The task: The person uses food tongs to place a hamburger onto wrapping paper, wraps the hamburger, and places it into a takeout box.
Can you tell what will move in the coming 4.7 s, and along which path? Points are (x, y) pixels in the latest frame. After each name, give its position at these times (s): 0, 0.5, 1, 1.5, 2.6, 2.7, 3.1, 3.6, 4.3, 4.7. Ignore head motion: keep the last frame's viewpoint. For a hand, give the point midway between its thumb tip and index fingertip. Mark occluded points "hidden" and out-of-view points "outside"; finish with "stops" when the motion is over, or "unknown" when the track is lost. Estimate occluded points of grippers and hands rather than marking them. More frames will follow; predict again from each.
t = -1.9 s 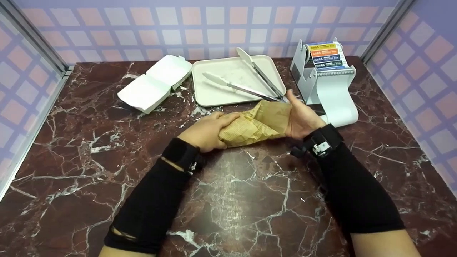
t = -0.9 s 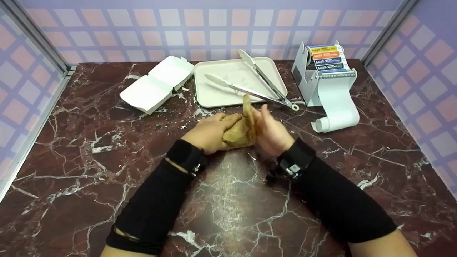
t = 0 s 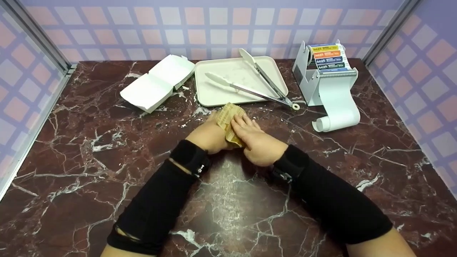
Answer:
left hand: (231, 129) (218, 123) (218, 128) (219, 128) (217, 121) (224, 121) (235, 130) (237, 130) (230, 126) (227, 122)
right hand: (238, 132) (239, 133) (237, 129) (231, 125) (231, 129) (230, 129) (228, 131) (229, 128) (271, 93) (346, 80)

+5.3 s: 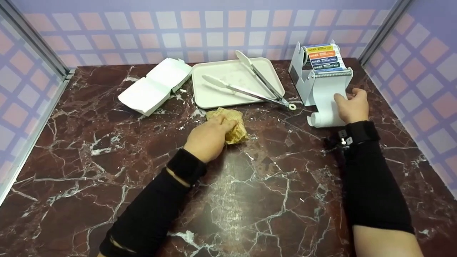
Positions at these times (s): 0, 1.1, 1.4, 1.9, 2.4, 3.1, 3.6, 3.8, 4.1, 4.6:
right hand: (343, 88) (339, 94) (339, 95) (338, 95) (339, 96) (339, 98) stops

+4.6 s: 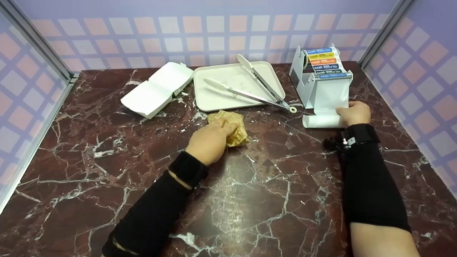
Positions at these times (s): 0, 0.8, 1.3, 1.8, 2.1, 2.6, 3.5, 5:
hamburger wrapped in brown paper: (230, 128) (230, 128) (230, 128) (230, 128) (230, 128) (231, 129) (231, 134) (230, 139)
blue label sticker: (333, 76) (324, 76) (331, 74) (344, 67) (357, 61) (300, 72) (238, 110) hidden
left hand: (225, 127) (226, 127) (227, 126) (226, 127) (225, 128) (231, 130) (236, 146) (231, 152)
right hand: (338, 104) (321, 75) (325, 68) (342, 58) (358, 52) (302, 61) (238, 102) (212, 118)

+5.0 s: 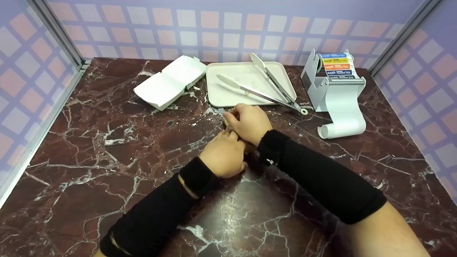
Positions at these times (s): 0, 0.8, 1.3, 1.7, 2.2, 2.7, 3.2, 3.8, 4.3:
blue label sticker: hidden (227, 129) (236, 122) (234, 124) (233, 125) (230, 130) (231, 129) stops
left hand: (242, 149) (245, 145) (238, 138) (227, 123) (227, 126) (222, 134) (225, 139) (226, 129) (229, 118)
right hand: (225, 114) (234, 111) (238, 128) stops

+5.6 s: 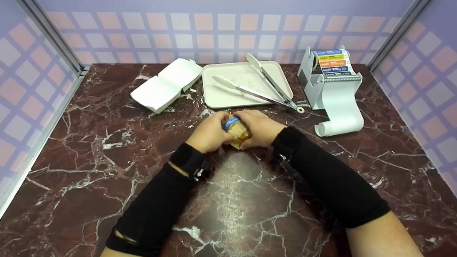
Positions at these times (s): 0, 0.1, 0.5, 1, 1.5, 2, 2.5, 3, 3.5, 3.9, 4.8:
hamburger wrapped in brown paper: (236, 131) (237, 131) (238, 129) (265, 123) (277, 121) stops
white clamshell takeout box: (167, 85) (167, 85) (167, 85) (167, 85) (168, 85) (166, 90) (164, 104) (187, 123) (186, 125) (223, 132) (246, 133)
blue label sticker: (231, 124) (232, 123) (235, 122) (260, 115) (272, 115) stops
left hand: (231, 124) (230, 122) (227, 118) (168, 93) (149, 106) (159, 118) (186, 130) (187, 117) (173, 130) (204, 128) (224, 136)
right hand: (235, 128) (235, 128) (239, 126) (261, 120) (275, 119) stops

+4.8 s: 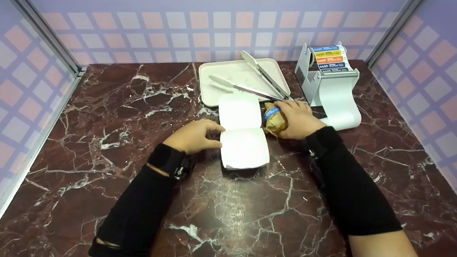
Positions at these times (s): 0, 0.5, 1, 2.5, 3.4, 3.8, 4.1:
hamburger wrapped in brown paper: (276, 119) (277, 120) (277, 120) (271, 110) (243, 134) (240, 140) (239, 140)
white clamshell takeout box: (243, 131) (244, 130) (242, 126) (241, 122) (242, 119) stops
blue label sticker: (271, 112) (273, 113) (273, 113) (268, 102) (238, 126) (235, 132) (234, 133)
left hand: (221, 135) (224, 136) (223, 136) (223, 125) (225, 127) stops
right hand: (275, 117) (276, 117) (276, 117) (265, 108) (238, 131) (236, 136) (237, 138)

